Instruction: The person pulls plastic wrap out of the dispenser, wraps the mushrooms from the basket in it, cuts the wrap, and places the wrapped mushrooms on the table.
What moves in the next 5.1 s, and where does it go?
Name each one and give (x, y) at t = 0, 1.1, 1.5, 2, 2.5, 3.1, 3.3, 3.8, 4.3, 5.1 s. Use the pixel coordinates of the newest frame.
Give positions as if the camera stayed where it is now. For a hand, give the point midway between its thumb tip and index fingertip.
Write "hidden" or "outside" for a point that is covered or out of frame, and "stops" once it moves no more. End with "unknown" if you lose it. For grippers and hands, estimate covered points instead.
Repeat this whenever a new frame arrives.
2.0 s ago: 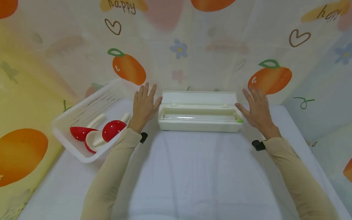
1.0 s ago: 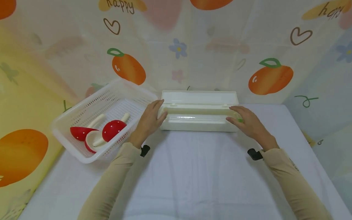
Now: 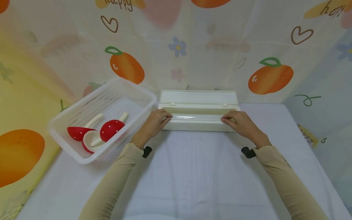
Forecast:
clear plastic wrap: (197, 117) (198, 117) (198, 116) (198, 116) (199, 116) (200, 116) (199, 116) (200, 114) (200, 113) (201, 111)
left hand: (169, 118) (169, 115) (168, 118) (169, 116) (169, 115) (168, 114) (168, 113) (166, 111) (165, 108) (163, 104)
right hand: (219, 120) (218, 117) (219, 117) (223, 115) (223, 116) (226, 116) (227, 116) (230, 113) (233, 110) (239, 108)

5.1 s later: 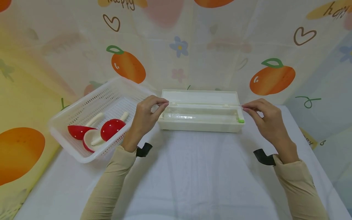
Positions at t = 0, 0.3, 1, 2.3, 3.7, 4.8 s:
clear plastic wrap: (203, 111) (203, 111) (205, 113) (204, 132) (200, 151) (198, 155)
left hand: (164, 104) (164, 104) (161, 108) (155, 143) (160, 175) (155, 179)
right hand: (241, 109) (244, 109) (248, 114) (256, 151) (233, 183) (230, 182)

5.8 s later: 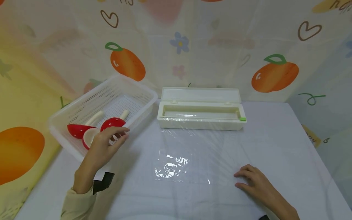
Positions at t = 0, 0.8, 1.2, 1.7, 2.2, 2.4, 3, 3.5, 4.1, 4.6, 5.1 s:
red-capped toy mushroom: (114, 123) (114, 123) (116, 124) (116, 125) (115, 123) (114, 122) (111, 117) (111, 113) (128, 113) (154, 126) (176, 140)
left hand: (125, 135) (114, 125) (113, 125) (112, 127) (110, 125) (110, 123) (104, 115) (105, 111) (123, 115) (150, 129) (174, 140)

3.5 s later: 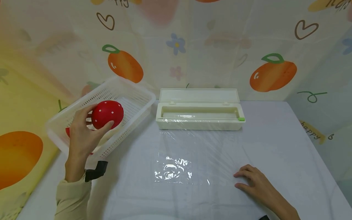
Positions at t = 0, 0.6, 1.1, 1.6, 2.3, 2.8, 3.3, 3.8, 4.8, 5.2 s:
red-capped toy mushroom: (108, 116) (125, 116) (151, 129) (174, 142) (187, 149) (200, 151) (202, 153) (201, 151) (204, 150) (202, 148)
left hand: (102, 114) (121, 117) (148, 131) (173, 142) (189, 150) (203, 153) (204, 155) (190, 148) (191, 148) (182, 157)

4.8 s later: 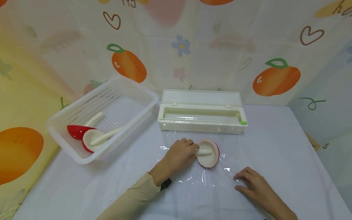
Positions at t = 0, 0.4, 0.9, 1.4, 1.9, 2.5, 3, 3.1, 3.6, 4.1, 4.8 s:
clear plastic wrap: (200, 157) (200, 157) (200, 157) (200, 158) (200, 156) (200, 154) (199, 153) (200, 152) (201, 143) (201, 138) (199, 138)
red-capped toy mushroom: (205, 153) (203, 151) (203, 150) (203, 150) (203, 150) (203, 150) (202, 148) (203, 148) (204, 141) stops
left hand: (192, 150) (183, 159) (166, 177) (162, 174) (163, 166) (165, 154) (164, 153) (164, 152) (164, 142) (167, 132) (173, 131)
right hand: (231, 183) (231, 185) (231, 188) (232, 186) (232, 186) (224, 185) (229, 179) (231, 176) (237, 156) (234, 139) (221, 130)

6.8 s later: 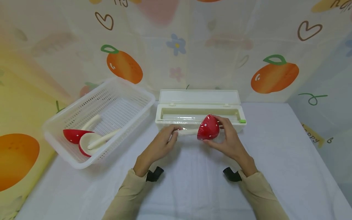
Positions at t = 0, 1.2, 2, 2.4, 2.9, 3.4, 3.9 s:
clear plastic wrap: (197, 128) (199, 118) (199, 138) (198, 141) (197, 141) (196, 140) (200, 139)
red-capped toy mushroom: (205, 128) (209, 113) (207, 140) (205, 144) (202, 144) (202, 141) (203, 140)
left hand: (177, 131) (178, 115) (179, 141) (180, 147) (180, 148) (180, 143) (194, 138)
right hand: (205, 129) (211, 112) (208, 138) (206, 144) (205, 142) (210, 137) (212, 138)

